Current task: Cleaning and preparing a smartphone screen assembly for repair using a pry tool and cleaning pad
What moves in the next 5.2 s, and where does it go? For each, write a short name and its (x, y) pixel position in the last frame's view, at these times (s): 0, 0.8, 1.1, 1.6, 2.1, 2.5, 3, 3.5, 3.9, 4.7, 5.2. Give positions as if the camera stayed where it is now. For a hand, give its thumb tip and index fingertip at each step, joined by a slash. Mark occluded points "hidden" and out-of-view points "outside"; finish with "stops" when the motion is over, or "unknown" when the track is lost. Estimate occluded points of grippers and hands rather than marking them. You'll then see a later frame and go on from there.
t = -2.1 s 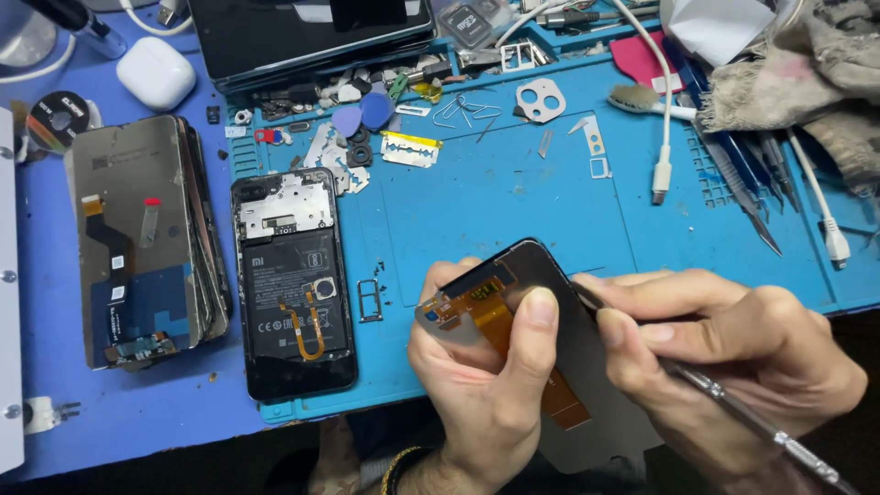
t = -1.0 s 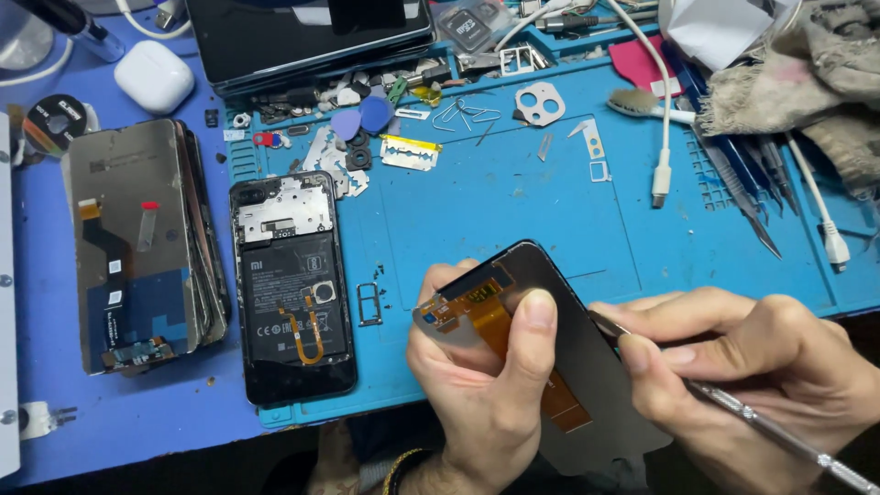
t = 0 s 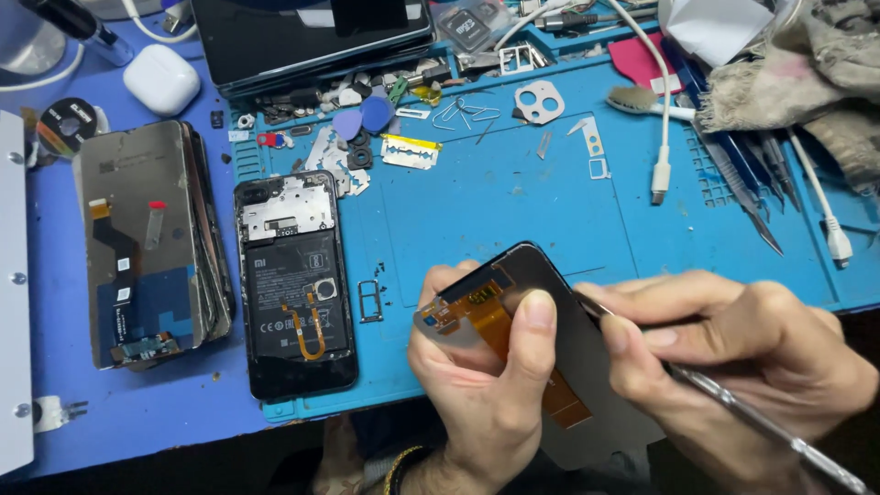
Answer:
gray phone screen with orange flex cable: (549, 360) (546, 358) (547, 360) (522, 349) (510, 347) (519, 350) (517, 346) (522, 342) (524, 348) (516, 367) (517, 392)
metal pry tool: (726, 399) (729, 398) (725, 386) (741, 426) (672, 254) (625, 273) stops
small white cleaning brush: (652, 104) (652, 104) (652, 104) (652, 104) (652, 104) (652, 104) (639, 100) (738, 130) (803, 32) (602, 358) (670, 101)
left hand: (543, 304)/(505, 318) (524, 297)/(497, 294) (532, 298)/(502, 301) (506, 286)/(476, 309) (478, 270)/(462, 271) (494, 268)/(473, 266) (515, 263)/(498, 215) (524, 252)/(494, 201) (518, 259)/(495, 215) (553, 287)/(512, 226) (566, 309)/(531, 243)
right hand: (605, 323)/(667, 372) (594, 328)/(654, 364) (586, 316)/(643, 349) (616, 359)/(672, 395) (660, 305)/(677, 275) (673, 132)/(680, 99) (641, 116)/(640, 73) (751, 168)/(729, 94) (822, 83)/(809, 71) (606, 296)/(618, 314) (685, 97)/(681, 121)

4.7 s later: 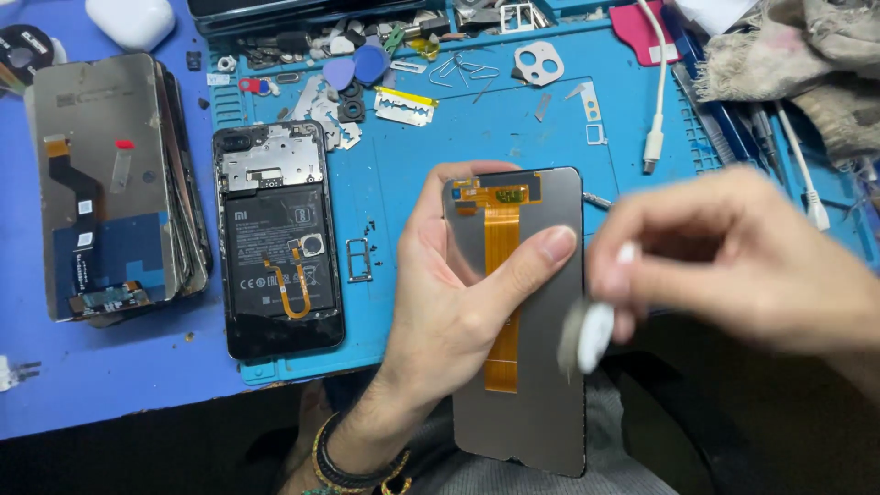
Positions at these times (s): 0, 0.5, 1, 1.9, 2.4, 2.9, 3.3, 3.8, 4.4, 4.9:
gray phone screen with orange flex cable: (517, 319) (519, 342) (512, 322) (517, 348) (520, 360) (516, 342) (525, 345) (521, 329) (504, 286) (518, 300)
small white cleaning brush: (601, 313) (683, 48) (610, 343) (610, 437) (654, 82) (696, 122) (615, 312) (610, 388) (586, 245) (605, 301)
left hand: (559, 234)/(516, 177) (574, 254)/(535, 193) (562, 228)/(521, 177) (563, 255)/(525, 194) (569, 267)/(529, 206) (562, 250)/(526, 195) (572, 253)/(535, 196) (566, 226)/(531, 172) (531, 190)/(486, 137) (543, 196)/(501, 139)
right hand: (608, 249)/(618, 270) (697, 45)/(690, 72) (618, 278)/(630, 292) (611, 347)/(615, 355) (659, 75)/(658, 99) (737, 42)/(722, 57) (605, 236)/(611, 251) (593, 309)/(602, 316) (584, 249)/(591, 270) (600, 315)/(603, 323)

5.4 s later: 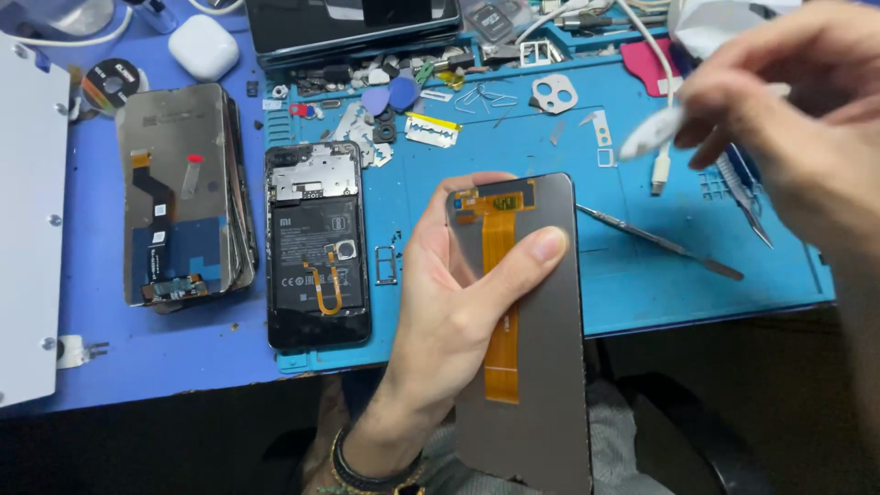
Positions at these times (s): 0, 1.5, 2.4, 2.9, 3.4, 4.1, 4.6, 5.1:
gray phone screen with orange flex cable: (520, 336) (537, 314) (532, 313) (534, 309) (545, 315) (505, 278) (473, 259) (488, 273)
small white cleaning brush: (660, 127) (633, 203) stops
left hand: (552, 241)/(516, 192) (581, 252)/(533, 203) (569, 246)/(518, 202) (569, 244)/(517, 198) (582, 252)/(525, 208) (531, 212)/(460, 174) (488, 192)/(415, 164) (491, 204)/(422, 179)
right hand: (686, 69)/(686, 85) (600, 247)/(600, 258) (605, 262)/(622, 278) (595, 278)/(591, 275) (603, 249)/(609, 257) (583, 292)/(592, 303) (568, 290)/(575, 297) (568, 286)/(576, 291)

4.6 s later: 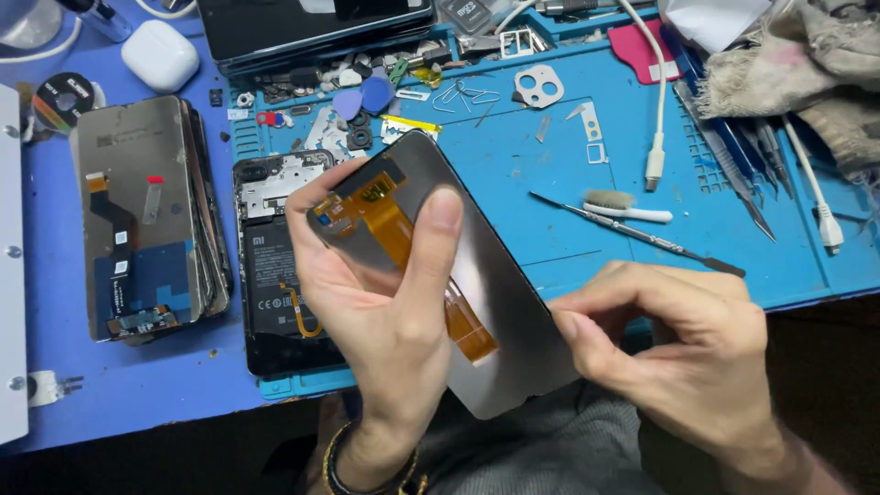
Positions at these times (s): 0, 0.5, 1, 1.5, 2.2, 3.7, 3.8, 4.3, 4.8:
gray phone screen with orange flex cable: (448, 278) (465, 292) (397, 260) (433, 265) (437, 284) (384, 254) (398, 255) (440, 271) (412, 264)
left hand: (459, 205)/(380, 177) (463, 218)/(389, 192) (374, 189)/(298, 171) (407, 185)/(336, 165) (418, 209)/(335, 190) (343, 178)/(255, 160) (362, 177)/(277, 158) (429, 194)/(330, 171) (412, 195)/(318, 172)
right hand: (555, 300)/(563, 307) (556, 295)/(564, 300) (605, 378)/(612, 390) (591, 321)/(580, 303) (556, 319)/(567, 332) (633, 312)/(634, 320) (637, 298)/(637, 308) (566, 315)/(568, 313) (582, 355)/(592, 356)

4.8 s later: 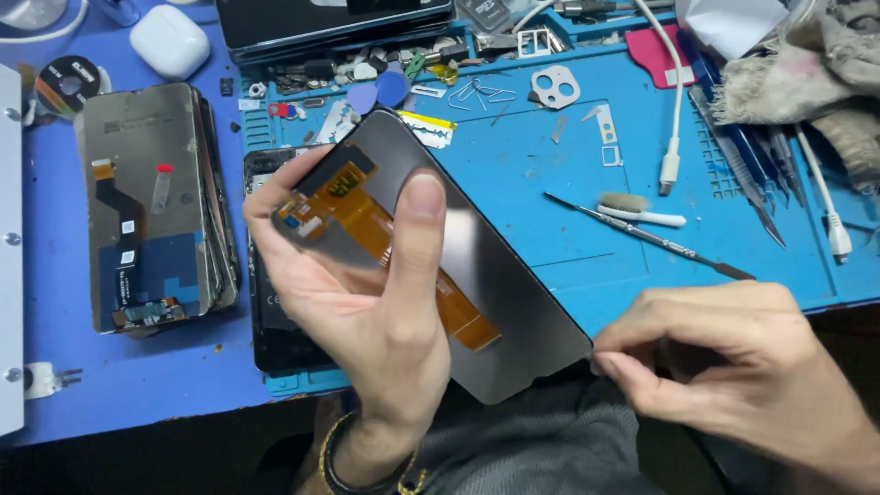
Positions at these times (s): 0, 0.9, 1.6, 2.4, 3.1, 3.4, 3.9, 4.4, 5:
gray phone screen with orange flex cable: (436, 261) (619, 202) (507, 185) (490, 187) (475, 186) (471, 183) (502, 195) (459, 188) (476, 203)
left hand: (440, 190)/(342, 165) (551, 278)/(553, 224) (577, 240)/(505, 173) (561, 230)/(481, 158) (556, 233)/(463, 163) (552, 233)/(463, 161) (569, 240)/(481, 167) (529, 218)/(412, 147) (547, 236)/(454, 161)
right hand: (597, 359)/(606, 360) (630, 270)/(620, 231) (604, 310)/(609, 291) (604, 306)/(615, 316) (603, 286)/(612, 300) (600, 300)/(613, 312) (604, 265)/(614, 275) (573, 263)/(581, 277) (585, 259)/(592, 274)

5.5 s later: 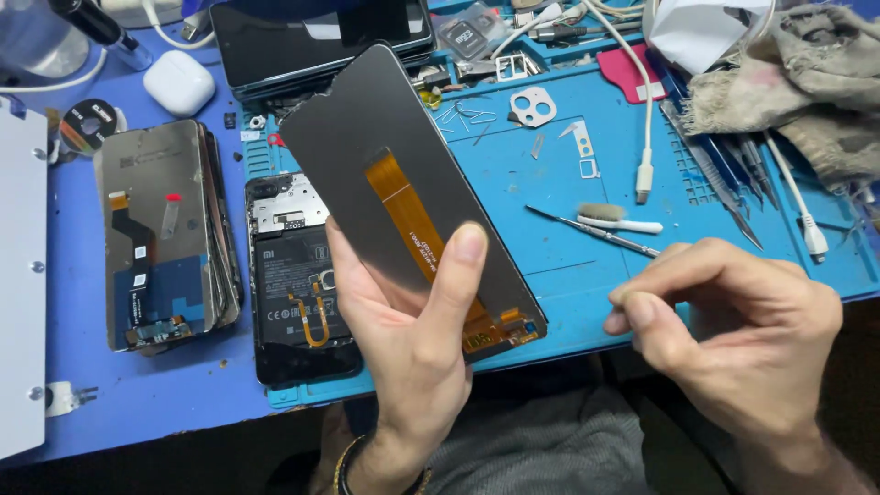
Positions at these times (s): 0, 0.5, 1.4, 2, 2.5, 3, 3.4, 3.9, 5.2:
gray phone screen with orange flex cable: (413, 213) (445, 218) (477, 244) (481, 238) (489, 296) (521, 331) (503, 321) (509, 330) (507, 311)
left hand: (472, 227)/(372, 148) (518, 253)/(420, 182) (547, 280)/(461, 207) (549, 284)/(466, 217) (484, 232)/(462, 223) (537, 270)/(489, 264) (521, 264)/(477, 254) (526, 270)/(492, 259) (511, 249)/(481, 239)
right hand: (619, 294)/(620, 306) (572, 302)/(582, 311) (570, 266)/(581, 284) (584, 291)/(590, 290) (578, 319)/(581, 317) (582, 272)/(592, 286) (573, 290)/(589, 307) (571, 280)/(583, 290) (559, 269)/(564, 282)

